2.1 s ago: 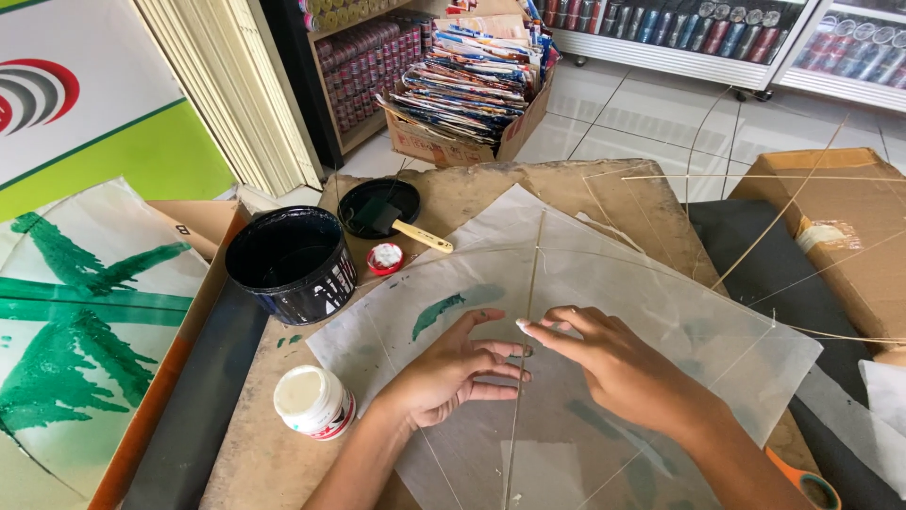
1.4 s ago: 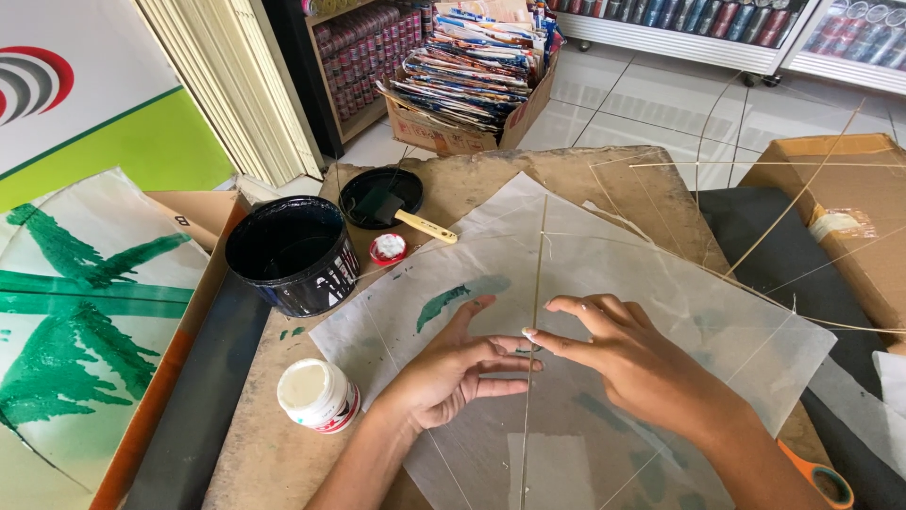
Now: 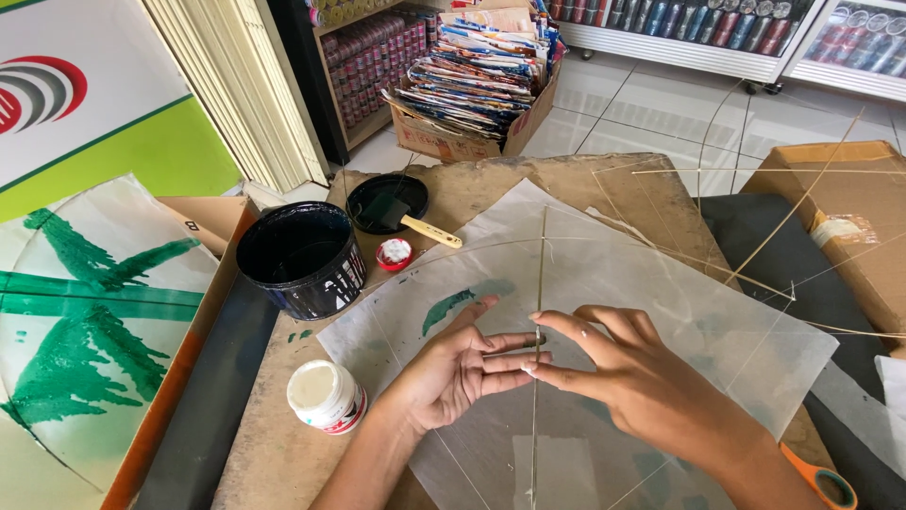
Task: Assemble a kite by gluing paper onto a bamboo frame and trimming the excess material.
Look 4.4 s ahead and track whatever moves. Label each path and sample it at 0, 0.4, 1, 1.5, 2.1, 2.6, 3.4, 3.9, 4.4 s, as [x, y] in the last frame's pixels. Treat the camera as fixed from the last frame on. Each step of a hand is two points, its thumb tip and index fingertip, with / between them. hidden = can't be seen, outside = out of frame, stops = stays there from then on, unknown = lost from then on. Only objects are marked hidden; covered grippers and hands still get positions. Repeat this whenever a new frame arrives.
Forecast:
bamboo kite frame with string: [538, 347] [538, 346] [543, 349] [545, 339] [543, 341] [540, 337] [537, 325] [536, 327] [553, 348]
left hand: [492, 346]/[501, 302] [492, 348]/[505, 304] [497, 359]/[518, 312] [512, 345]/[536, 334] [521, 358]/[546, 349] [518, 349]/[544, 348] [508, 354]/[541, 339] [509, 350]/[540, 338] [529, 367]/[559, 355]
right hand: [622, 373]/[545, 374] [633, 357]/[539, 355] [619, 322]/[540, 319] [620, 315]/[548, 305] [600, 302]/[541, 295] [623, 328]/[537, 312] [615, 352]/[540, 367] [598, 354]/[532, 375] [638, 332]/[548, 323]

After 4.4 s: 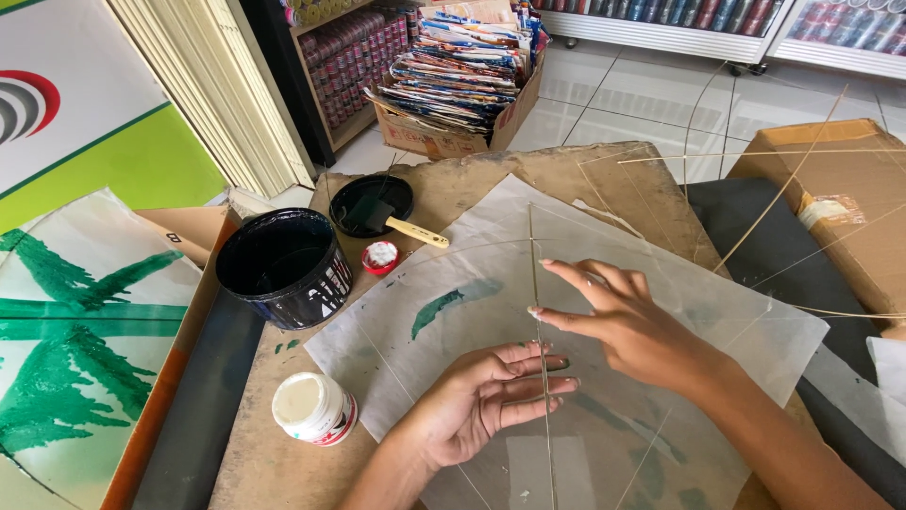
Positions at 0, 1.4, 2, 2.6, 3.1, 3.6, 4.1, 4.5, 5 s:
left hand: [518, 368]/[549, 354] [550, 391]/[567, 359] [542, 360]/[559, 365] [540, 365]/[553, 377] [524, 336]/[537, 340] [530, 330]/[536, 341] [549, 370]/[561, 384] [547, 367]/[548, 383] [552, 374]/[556, 392]
right hand: [628, 325]/[537, 320] [571, 264]/[522, 252] [589, 272]/[513, 263] [584, 291]/[525, 279] [568, 301]/[517, 286] [561, 307]/[512, 288] [596, 277]/[530, 263] [607, 292]/[542, 273] [619, 301]/[551, 259]

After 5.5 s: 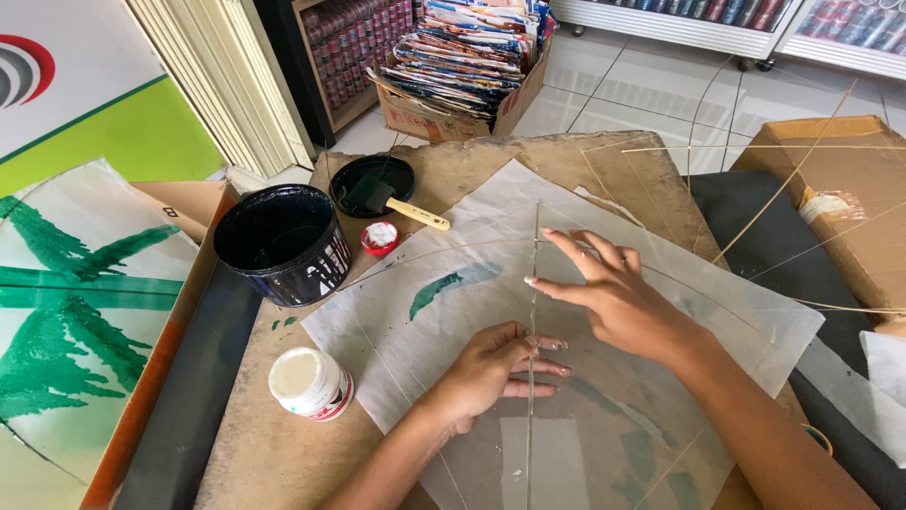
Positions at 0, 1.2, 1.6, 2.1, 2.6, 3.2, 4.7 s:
left hand: [532, 338]/[548, 349] [542, 351]/[551, 364] [547, 360]/[567, 367] [545, 354]/[552, 372] [543, 353]/[547, 369] [541, 344]/[543, 361] [544, 327]/[519, 336]
right hand: [613, 298]/[533, 291] [615, 283]/[544, 275] [609, 289]/[548, 263] [607, 289]/[543, 251] [617, 281]/[550, 246] [603, 284]/[526, 274] [585, 289]/[552, 244]

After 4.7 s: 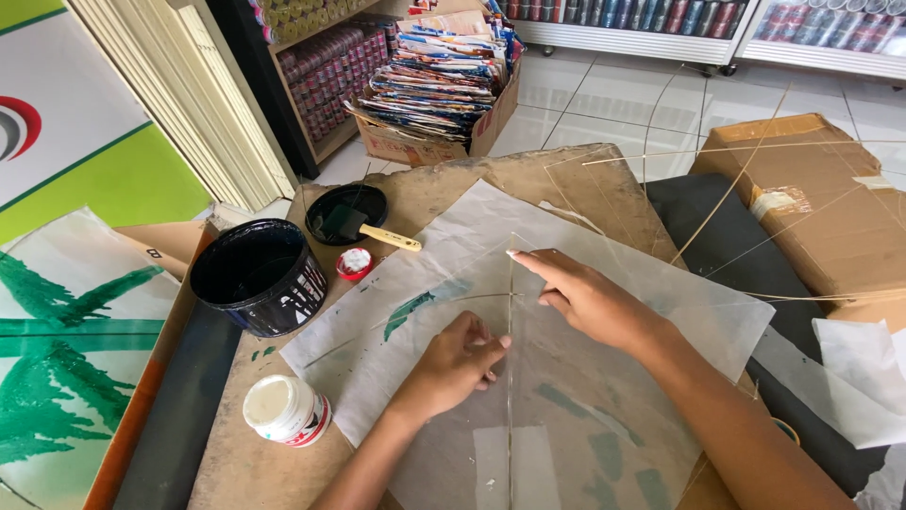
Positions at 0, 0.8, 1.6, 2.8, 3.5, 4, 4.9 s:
bamboo kite frame with string: [510, 361] [499, 370] [496, 367] [499, 362] [501, 371] [459, 410] [438, 400]
left hand: [508, 337]/[487, 347] [506, 320]/[503, 293] [504, 323]/[494, 288] [477, 310]/[472, 287] [464, 304]/[469, 286] [311, 309]/[323, 296] [239, 377]/[255, 372]
right hand: [548, 297]/[512, 257] [536, 316]/[502, 273] [533, 324]/[499, 278] [511, 292]/[516, 256] [545, 257]/[509, 258] [400, 320]/[372, 316] [228, 380]/[304, 421]

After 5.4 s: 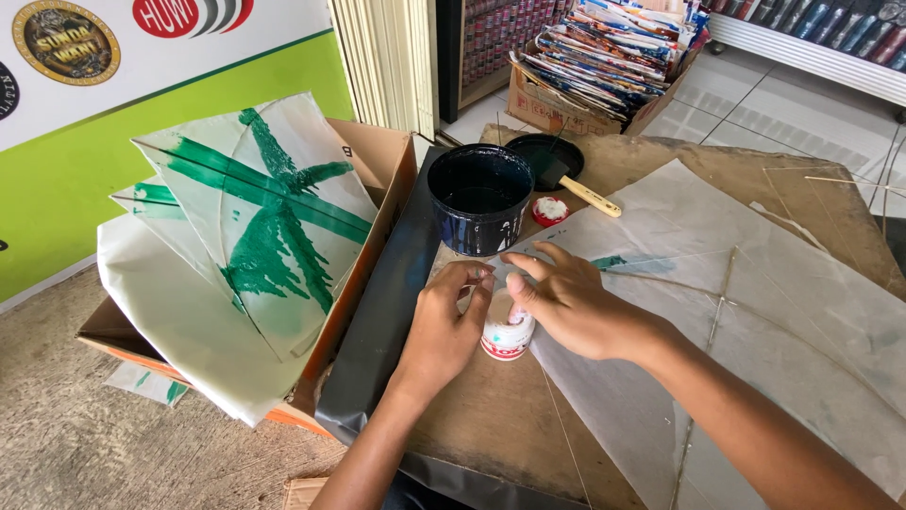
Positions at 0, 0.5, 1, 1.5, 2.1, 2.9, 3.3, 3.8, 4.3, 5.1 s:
bamboo kite frame with string: [708, 363] [710, 368] [710, 374] [737, 382] [692, 371] [704, 364] stops
left hand: [488, 281]/[495, 279] [481, 282]/[488, 281] [486, 280]/[492, 278] [638, 308]/[653, 300] [726, 309]/[720, 305] [716, 309]/[706, 299] [712, 305]/[709, 301] [720, 311]/[702, 274] [710, 321]/[706, 274] [709, 316]/[705, 284]
right hand: [504, 275]/[535, 339] [488, 284]/[531, 347] [573, 231]/[520, 250] [853, 234]/[703, 265] [864, 283]/[749, 276] [820, 284]/[771, 270] [819, 285]/[780, 264] [784, 302]/[770, 265] [745, 313]/[731, 278] [737, 300]/[726, 265]

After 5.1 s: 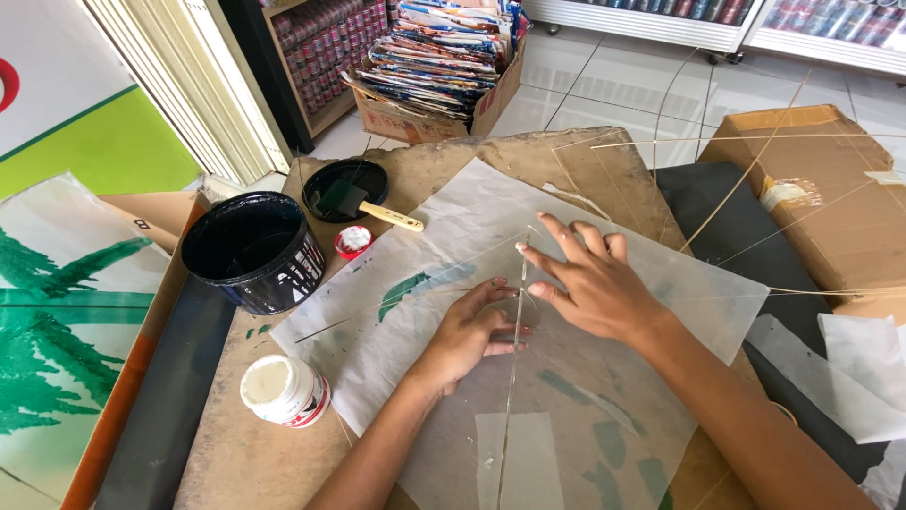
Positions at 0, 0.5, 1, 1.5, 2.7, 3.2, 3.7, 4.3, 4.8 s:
left hand: [504, 315]/[506, 279] [500, 313]/[504, 280] [496, 314]/[500, 279] [498, 313]/[501, 279] [481, 313]/[492, 294] [474, 301]/[471, 300] [476, 287]/[473, 283] [502, 296]/[519, 328] [465, 277]/[540, 317]
right hand: [532, 289]/[524, 254] [540, 261]/[527, 238] [574, 251]/[525, 246] [553, 265]/[526, 245] [591, 271]/[535, 278] [571, 297]/[530, 301] [558, 302]/[551, 251] [579, 269]/[571, 237] [556, 320]/[533, 278]

